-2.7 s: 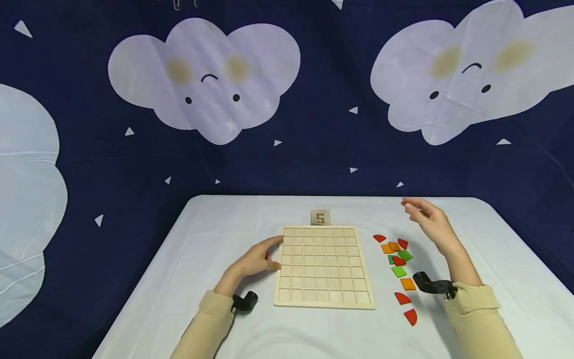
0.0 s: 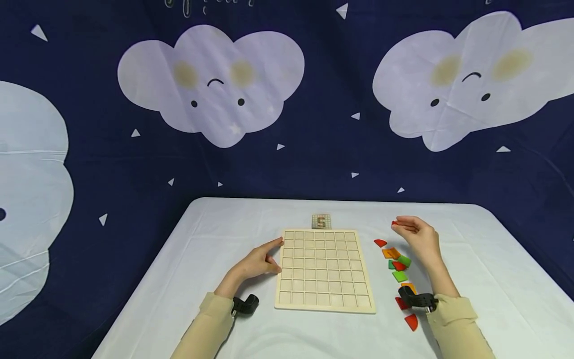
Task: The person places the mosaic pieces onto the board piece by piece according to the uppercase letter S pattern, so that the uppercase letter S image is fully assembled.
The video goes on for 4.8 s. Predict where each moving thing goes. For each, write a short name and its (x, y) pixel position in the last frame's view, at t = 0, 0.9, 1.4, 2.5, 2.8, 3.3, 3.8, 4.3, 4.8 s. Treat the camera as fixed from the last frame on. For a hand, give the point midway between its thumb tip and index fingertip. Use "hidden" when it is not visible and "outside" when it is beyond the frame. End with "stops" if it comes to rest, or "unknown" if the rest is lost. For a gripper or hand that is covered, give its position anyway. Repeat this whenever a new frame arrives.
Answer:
red quarter-circle mosaic piece: (395, 222) (335, 230) (330, 242) stops
orange square mosaic piece: (394, 253) (394, 253) (394, 253) (394, 253) (394, 253) (394, 253) (394, 253) (394, 244) (371, 224)
right hand: (396, 222) (335, 229) (328, 242) (343, 222) (378, 222) (395, 239) (393, 249) (393, 242) (370, 221)

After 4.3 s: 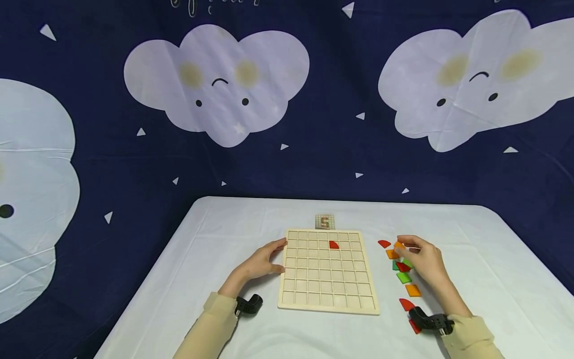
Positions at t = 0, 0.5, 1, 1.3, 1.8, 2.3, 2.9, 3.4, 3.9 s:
orange square mosaic piece: (399, 245) (376, 224) (341, 224) (328, 228) (322, 240) (324, 244) stops
right hand: (398, 243) (375, 222) (340, 221) (328, 224) (319, 239) (319, 242) (336, 219) (380, 222) (385, 235)

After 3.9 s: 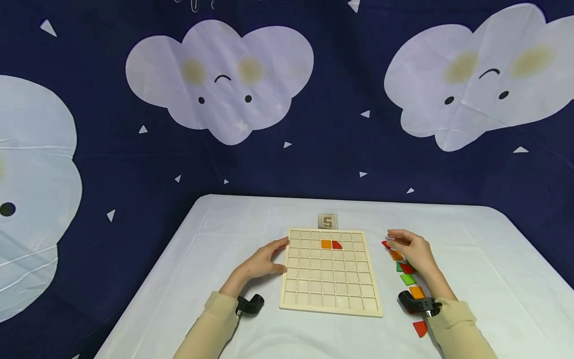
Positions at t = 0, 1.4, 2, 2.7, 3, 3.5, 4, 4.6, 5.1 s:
red quarter-circle mosaic piece: (387, 244) (387, 238) (361, 222) (324, 226) (320, 228) (315, 240) stops
right hand: (389, 235) (389, 236) (363, 220) (325, 224) (322, 227) (315, 237) (314, 241) (316, 239) (336, 215)

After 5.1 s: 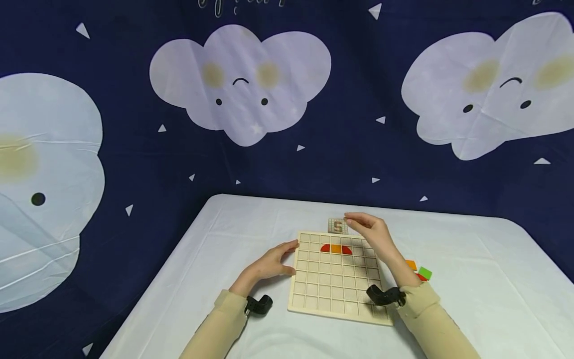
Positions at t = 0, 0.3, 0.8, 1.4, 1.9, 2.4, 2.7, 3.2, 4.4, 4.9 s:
light green square mosaic piece: (425, 272) (425, 272) (425, 272) (425, 272) (425, 272) (425, 272) (425, 272) (425, 272) (426, 270) (434, 254)
right hand: (348, 219) (385, 220) (427, 246) (433, 254) (433, 254) (435, 255) (435, 255) (436, 258) (427, 266) (437, 252)

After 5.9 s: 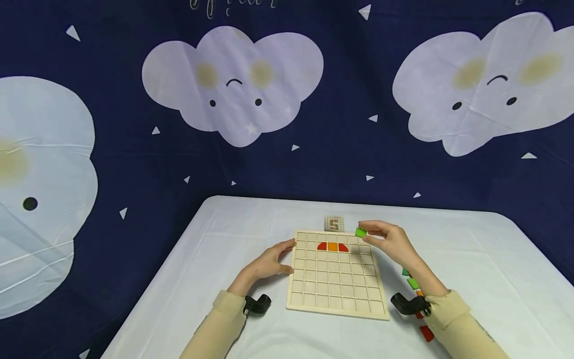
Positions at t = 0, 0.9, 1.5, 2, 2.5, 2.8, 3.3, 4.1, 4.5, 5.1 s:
light green square mosaic piece: (361, 233) (327, 238) (323, 252) stops
right hand: (362, 231) (329, 236) (323, 249) (322, 251) (320, 253) (321, 253) (327, 239) (413, 249) (410, 265) (416, 265)

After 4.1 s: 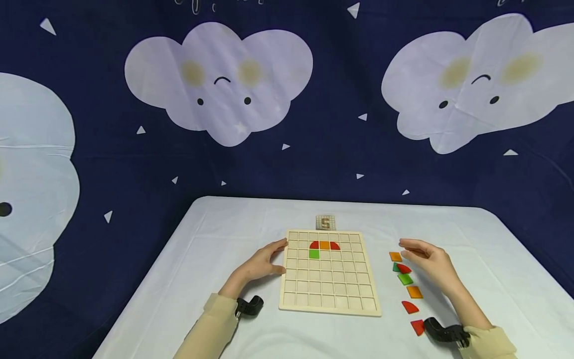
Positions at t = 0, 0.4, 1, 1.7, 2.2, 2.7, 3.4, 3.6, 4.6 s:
red quarter-circle mosaic piece: (404, 268) (403, 266) (406, 264) (410, 264) (411, 263) (410, 261) (410, 261) (409, 259) (411, 255)
right hand: (403, 246) (400, 261) (406, 262) (407, 265) (410, 262) (410, 261) (410, 260) (409, 259) (411, 253)

